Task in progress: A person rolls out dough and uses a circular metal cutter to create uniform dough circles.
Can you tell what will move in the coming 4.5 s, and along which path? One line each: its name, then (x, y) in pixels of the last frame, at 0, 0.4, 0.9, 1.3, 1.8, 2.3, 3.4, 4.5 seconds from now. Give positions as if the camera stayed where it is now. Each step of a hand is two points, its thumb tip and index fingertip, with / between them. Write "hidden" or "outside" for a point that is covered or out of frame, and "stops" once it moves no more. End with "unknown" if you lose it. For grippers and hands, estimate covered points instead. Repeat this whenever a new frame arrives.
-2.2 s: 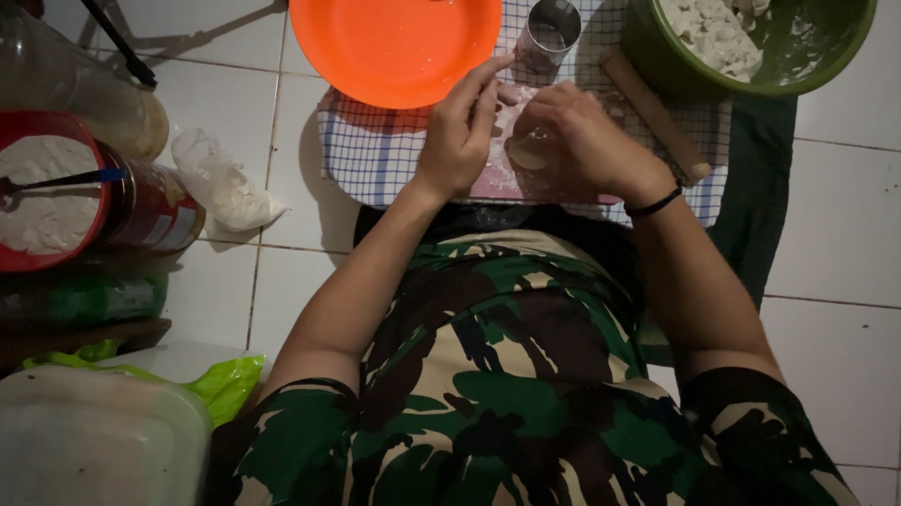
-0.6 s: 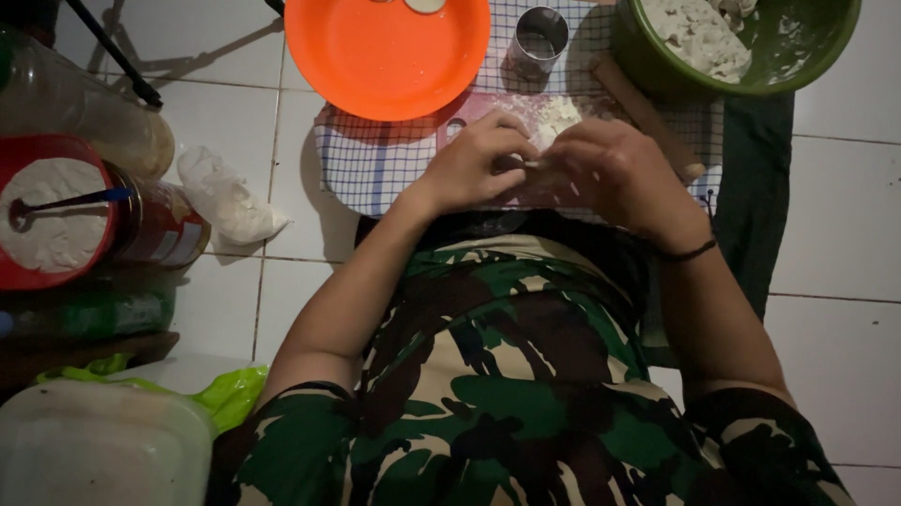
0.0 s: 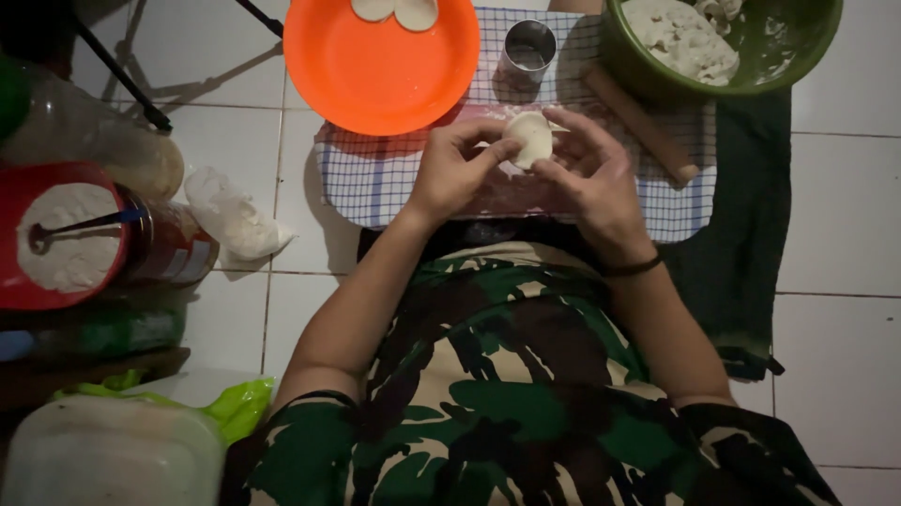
flat round dough disc: (528, 139) (522, 148) (355, 0) (352, 25) (346, 17) (356, 31) stops
left hand: (519, 142)/(520, 129) (528, 132)/(528, 124) outside (356, 11)/outside outside outside (684, 9)/outside (638, 68)/(661, 26)
right hand: (532, 161)/(550, 105) (533, 153)/(544, 114) (589, 140)/(589, 122) (593, 143)/(591, 123) (589, 145)/(586, 126) (587, 142)/(585, 124) (691, 78)/(716, 37) (706, 58)/(700, 23)

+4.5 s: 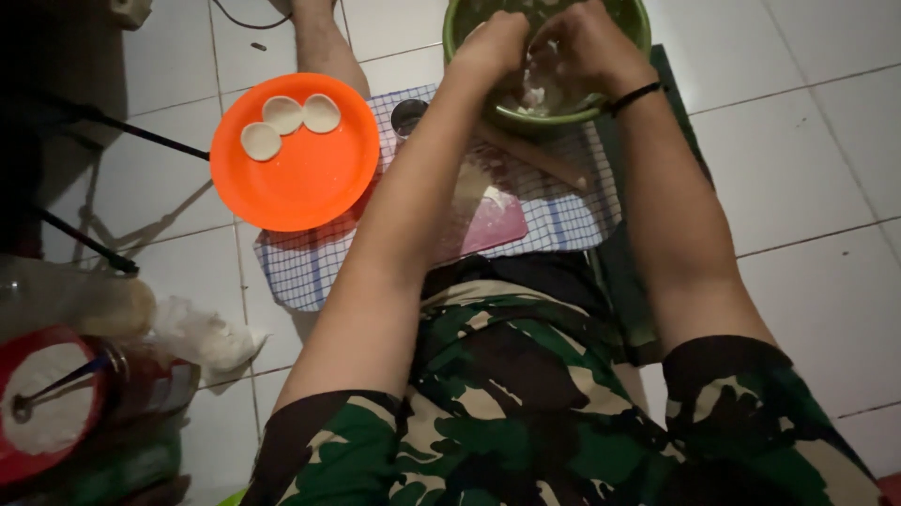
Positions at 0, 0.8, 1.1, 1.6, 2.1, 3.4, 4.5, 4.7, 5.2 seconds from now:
small lump of dough: hidden (553, 43) (549, 38) (557, 12) (540, 0) (532, 30) (529, 29) hidden hidden
left hand: (510, 94)/(518, 54) (540, 87)/(521, 75) (532, 81)/(521, 53) (536, 83)/(535, 42) (540, 31)/(527, 33) (536, 46)/(519, 37) (530, 46)/(516, 56) (527, 49)/(521, 52) (527, 53)/(525, 47)
right hand: (556, 72)/(538, 46) (546, 49)/(548, 37) (546, 40)/(546, 31) outside (542, 6)/outside (541, 30)/(545, 29) (539, 33)/(544, 36) (533, 34)/(537, 32) (548, 25)/(553, 24)

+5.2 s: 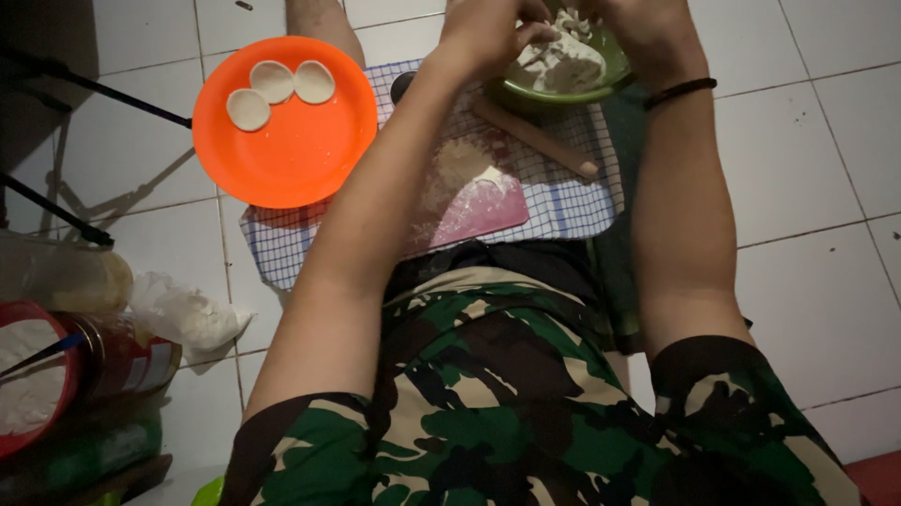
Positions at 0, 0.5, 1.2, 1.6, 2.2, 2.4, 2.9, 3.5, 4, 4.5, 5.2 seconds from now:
small lump of dough: hidden hidden hidden hidden hidden hidden (432, 180) (415, 174) (419, 176) (406, 168) (389, 159)
left hand: (547, 32)/(544, 25) (549, 18)/(549, 14) (423, 157)/(424, 145) (421, 160)/(424, 151) (406, 160)/(413, 156) (407, 163)/(414, 158) (430, 185)/(431, 165) (416, 173)/(413, 164) (423, 183)/(418, 162) (418, 177)/(408, 148) (391, 164)/(390, 146)
right hand: (574, 3)/(578, 2) outside (492, 174)/(477, 157) (481, 169)/(468, 162) (477, 174)/(471, 148) (480, 177)/(467, 162) (455, 171)/(445, 166) (481, 167)/(481, 135) (479, 167)/(490, 139) (490, 184)/(477, 170) (470, 202)/(458, 184)

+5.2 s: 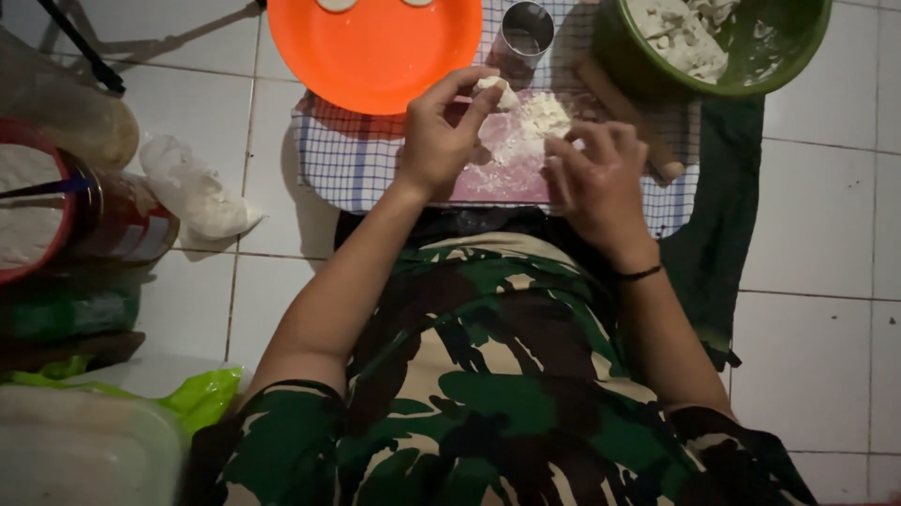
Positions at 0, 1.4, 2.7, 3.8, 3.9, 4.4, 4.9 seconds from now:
left hand: (501, 97)/(499, 77) (487, 91)/(488, 70) (483, 85)/(486, 69) (486, 89)/(489, 71) (485, 89)/(487, 72) (504, 107)/(501, 87) (506, 115)/(510, 81)
right hand: (550, 165)/(546, 142) (478, 189)/(488, 118) (507, 171)/(498, 136) (547, 178)/(541, 152) (542, 186)/(533, 161) (507, 215)/(493, 182) (538, 193)/(529, 164)

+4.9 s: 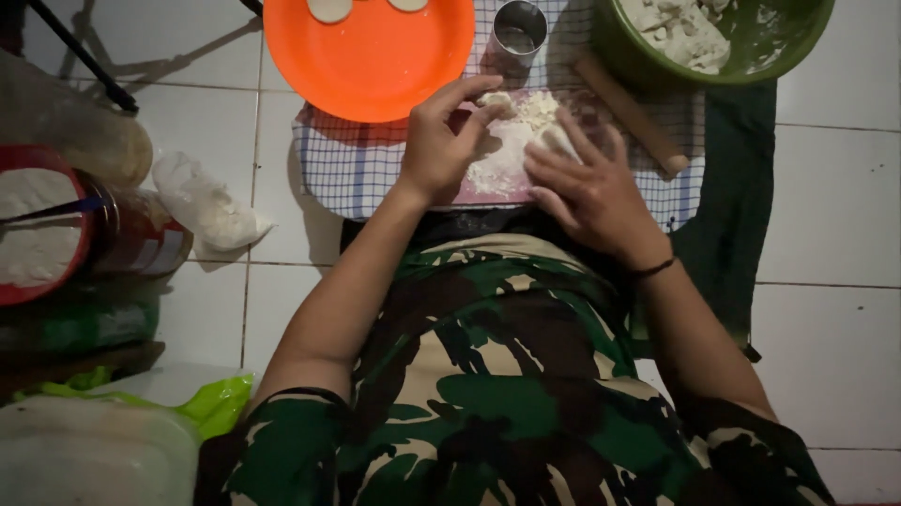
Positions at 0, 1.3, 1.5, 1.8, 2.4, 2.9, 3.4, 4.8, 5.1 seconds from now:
small lump of dough: (494, 103) (525, 115) (519, 121) (524, 126) (523, 147) (573, 101) hidden hidden (521, 161)
left hand: (499, 115)/(502, 81) (521, 142)/(517, 102) (524, 148)/(520, 102) (516, 146)/(525, 114) (520, 153)/(515, 132) (518, 122)/(511, 95) (505, 108)/(507, 100) (432, 78)/(475, 69) (436, 79)/(475, 62)
right hand: (536, 192)/(526, 163) (534, 129)/(544, 115) (519, 137)/(532, 126) (525, 136)/(534, 123) (524, 141)/(525, 132) (568, 113)/(577, 98) (540, 146)/(536, 134) (470, 153)/(467, 136) (514, 155)/(519, 136)

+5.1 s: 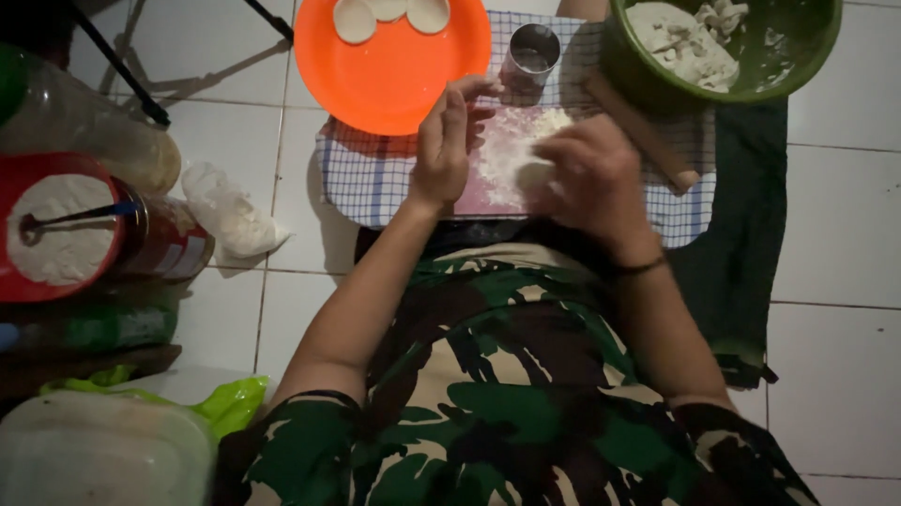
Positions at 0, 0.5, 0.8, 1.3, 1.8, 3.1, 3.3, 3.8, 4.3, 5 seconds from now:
small lump of dough: (535, 177) (540, 159) (543, 149) (525, 140) (565, 142) (529, 136) (532, 141) (541, 157) (522, 135) (523, 123)
left hand: (454, 98)/(491, 82) (479, 99)/(510, 102) (545, 166)/(543, 127) (535, 150)/(526, 126) (513, 119)/(521, 116) (522, 144)/(527, 128) (524, 147)/(528, 130) (531, 163)/(543, 152) (509, 137)/(525, 118) (517, 121)/(513, 116)
right hand: (528, 171)/(534, 153) (544, 192)/(533, 177) (553, 149)/(551, 141) (533, 172)/(539, 134) (556, 149)/(563, 132) (637, 116)/(612, 77) (652, 125)/(635, 72) (662, 107)/(626, 66) (579, 125)/(594, 94) (586, 125)/(597, 97)

